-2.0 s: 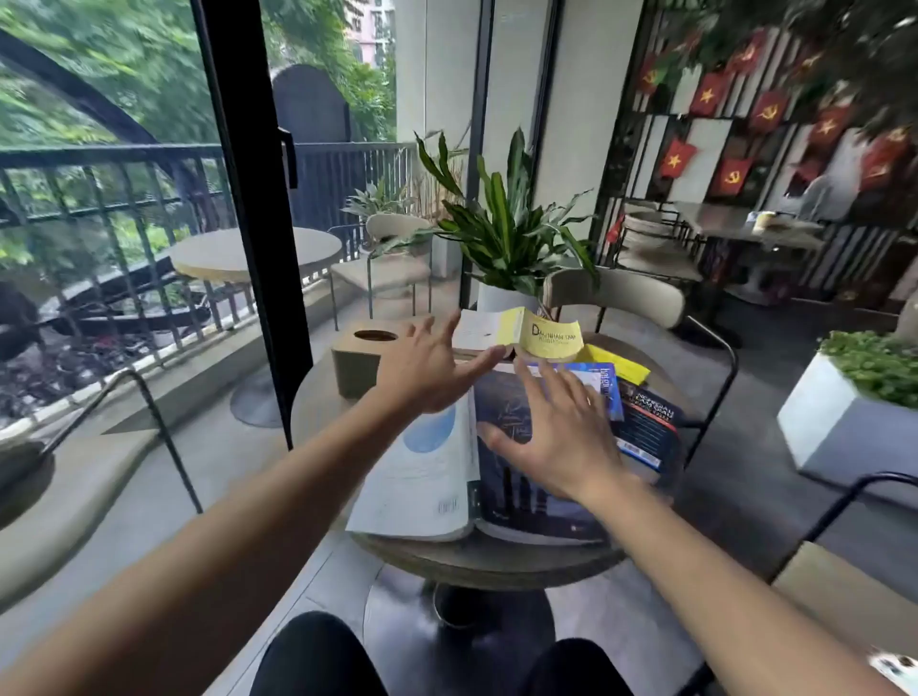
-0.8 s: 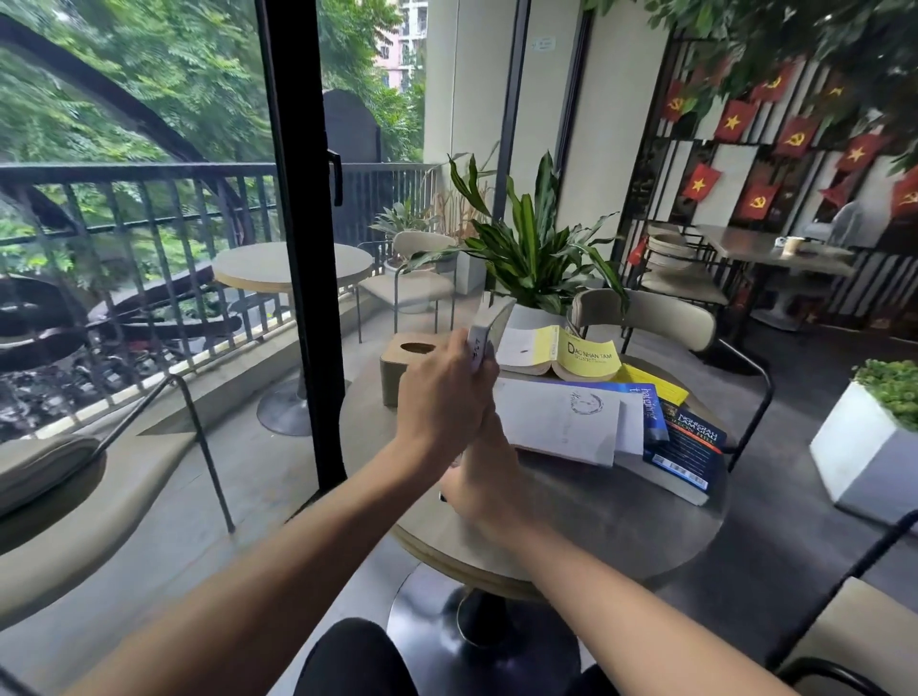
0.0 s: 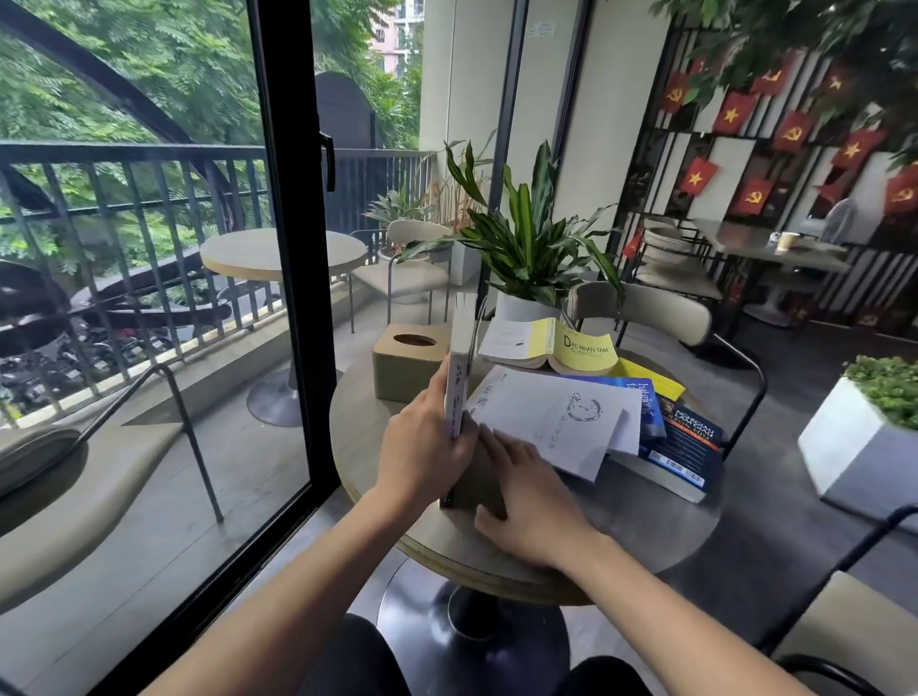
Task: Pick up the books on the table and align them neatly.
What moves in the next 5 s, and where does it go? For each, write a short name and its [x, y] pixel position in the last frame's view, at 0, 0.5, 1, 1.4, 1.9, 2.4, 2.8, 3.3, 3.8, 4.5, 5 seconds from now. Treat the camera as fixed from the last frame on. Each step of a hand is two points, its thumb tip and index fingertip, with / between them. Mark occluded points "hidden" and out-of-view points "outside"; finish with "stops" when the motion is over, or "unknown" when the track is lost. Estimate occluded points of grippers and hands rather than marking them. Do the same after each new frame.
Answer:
book with navy and white cover: [458, 390] [467, 389] [467, 386] [458, 385] [478, 377] [476, 378] [473, 383] [472, 370] [471, 369] [476, 367] [504, 361]
white book with face sketch: [548, 416] [547, 418] [537, 414] [532, 389] [509, 379] [486, 385] [482, 387] [484, 371] [484, 370] [488, 367] [520, 362]
white book with pale blue circle: [625, 420] [625, 420] [625, 420] [625, 420] [625, 420] [625, 420] [625, 420] [625, 420] [568, 406] [556, 379] [540, 351]
left hand: [467, 410]/[450, 359] [472, 412]/[457, 360] [471, 414]/[455, 367] [464, 416]/[451, 374] [503, 407]/[466, 357] [499, 418]/[481, 355] [488, 419]/[481, 367] [489, 415]/[472, 365] [493, 414]/[487, 375] [496, 410]/[478, 365] [557, 400]/[495, 344]
right hand: [471, 500]/[481, 416] [543, 444]/[591, 407] [568, 420]/[630, 408] [593, 363]/[589, 360] [528, 280]/[514, 315] [462, 327]/[469, 287] [458, 327]/[461, 285] [547, 359]/[573, 342] [579, 424]/[640, 404] [597, 344]/[604, 323] [522, 293]/[534, 287]

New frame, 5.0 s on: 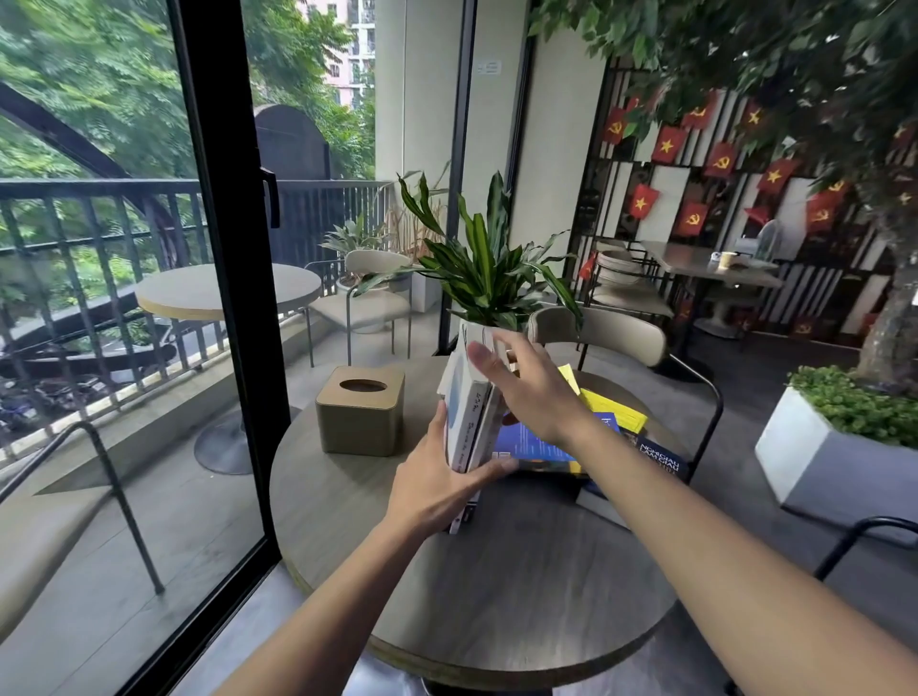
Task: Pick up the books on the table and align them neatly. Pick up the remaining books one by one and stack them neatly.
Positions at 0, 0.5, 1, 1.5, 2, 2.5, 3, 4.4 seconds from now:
book with navy and white cover: [458, 416] [452, 420] [453, 425] [453, 413] [451, 411] [450, 409] [454, 412] [457, 397]
white book with face sketch: [475, 416] [466, 432] [465, 439] [467, 413] [465, 411] [463, 410] [471, 412] [473, 398]
white book with pale blue circle: [488, 422] [479, 437] [478, 446] [490, 408] [492, 402] [491, 403] [494, 404] [496, 377]
blue book: [542, 445] [542, 445] [542, 445] [542, 445] [562, 426] [568, 414] [534, 389] [510, 364]
left hand: [517, 455]/[450, 391] [498, 472]/[456, 414] [487, 475]/[462, 424] [483, 473]/[466, 417] [480, 472]/[461, 420] [481, 474]/[462, 423] [518, 473]/[461, 407] [500, 456]/[447, 391]
right hand: [471, 345]/[487, 331] [439, 396]/[452, 328] [437, 394]/[448, 330] [548, 403]/[574, 386] [557, 446]/[628, 435] [576, 419]/[611, 412] [510, 337]/[516, 359] [516, 390]/[536, 348]

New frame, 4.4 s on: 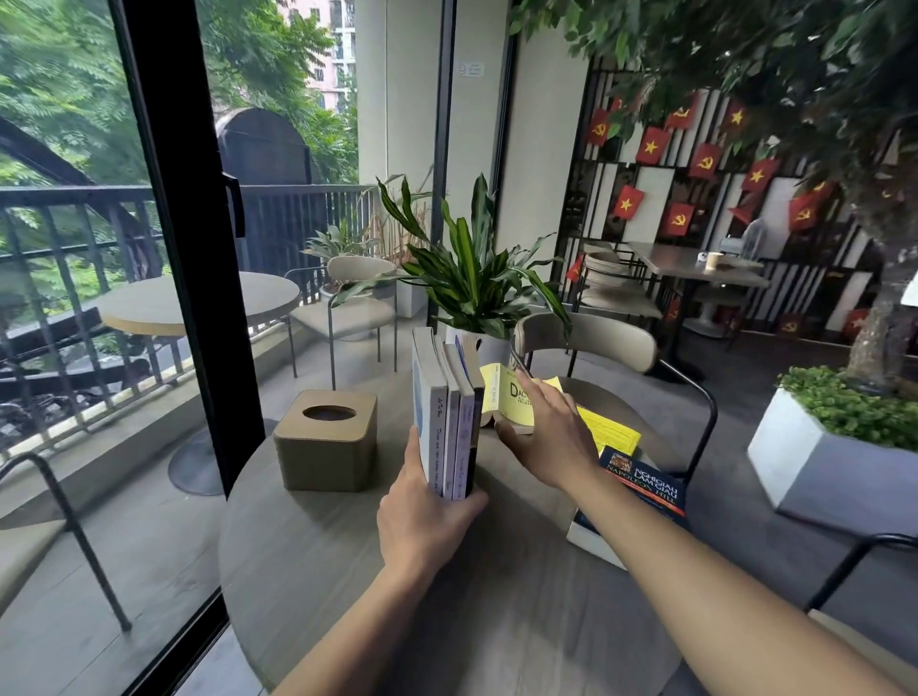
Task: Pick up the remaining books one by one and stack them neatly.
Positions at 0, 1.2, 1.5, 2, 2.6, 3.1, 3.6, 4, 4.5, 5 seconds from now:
book with navy and white cover: [432, 428] [427, 406] [427, 405] [429, 406] [429, 420] [431, 418] stops
white book with face sketch: [450, 428] [445, 405] [444, 404] [445, 405] [444, 419] [448, 413] [453, 418] stops
white book with pale blue circle: [463, 429] [456, 404] [456, 404] [457, 404] [457, 420] [461, 413] [465, 419] [462, 420] stops
blue book: [475, 426] [466, 394] [466, 392] [467, 390] [470, 419] [475, 407] [478, 422] [475, 426] stops
pale yellow and white book: [509, 397] [501, 376] [479, 375] [481, 376] [454, 428] [474, 425] [495, 457] [516, 460] [530, 479] [514, 483]
dark book with orange stripe: [638, 495] [638, 495] [638, 495] [638, 495] [638, 495] [638, 495] [638, 495] [638, 495] [627, 511] [594, 457]
left hand: [481, 494]/[421, 420] [467, 467]/[424, 405] [468, 465]/[422, 406] [471, 467]/[429, 412] [471, 492]/[448, 434] [491, 481]/[422, 421] [495, 478]/[429, 421] [496, 483]/[437, 428] [493, 487]/[441, 440] [495, 489]/[441, 435]
right hand: [499, 416]/[520, 367] [503, 384]/[502, 382] [498, 387]/[503, 383] [485, 421]/[509, 410] [469, 444]/[482, 366] [432, 425]/[468, 355] [485, 399]/[502, 360] [582, 468]/[632, 456] [591, 487]/[652, 503] [602, 440]/[633, 449]

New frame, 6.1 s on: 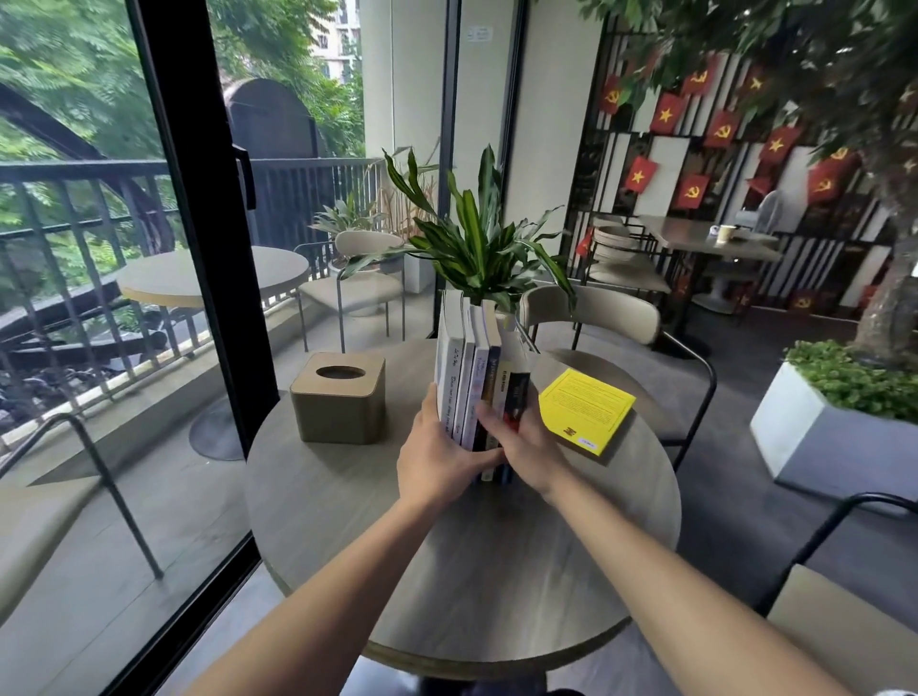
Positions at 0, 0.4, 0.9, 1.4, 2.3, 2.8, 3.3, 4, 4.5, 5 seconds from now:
dark book with orange stripe: [516, 402] [520, 394] [522, 393] [523, 398] [526, 386] [525, 389] [518, 396] [515, 387] stops
bright yellow book: [584, 410] [584, 410] [584, 410] [584, 410] [573, 375] [582, 371] [539, 368] [522, 342] [515, 342] [519, 350]
brown tissue box: [340, 396] [340, 396] [340, 396] [340, 396] [340, 396] [340, 396] [340, 396] [334, 392] [377, 406] [380, 414]
left hand: [510, 446]/[450, 380] [509, 449]/[442, 378] [525, 451]/[439, 388] [523, 454]/[437, 389] [525, 454]/[439, 388] [522, 449]/[442, 388] [504, 453]/[444, 369] [459, 442]/[434, 356] [487, 451]/[450, 365] [484, 441]/[441, 360]
right hand: [479, 406]/[498, 375] [463, 424]/[503, 381] [525, 372]/[535, 339] [553, 419]/[598, 412] [563, 414]/[590, 417] [556, 436]/[574, 408] [488, 476]/[509, 405] [464, 468]/[502, 387] [464, 470]/[497, 391] [469, 471]/[494, 394]

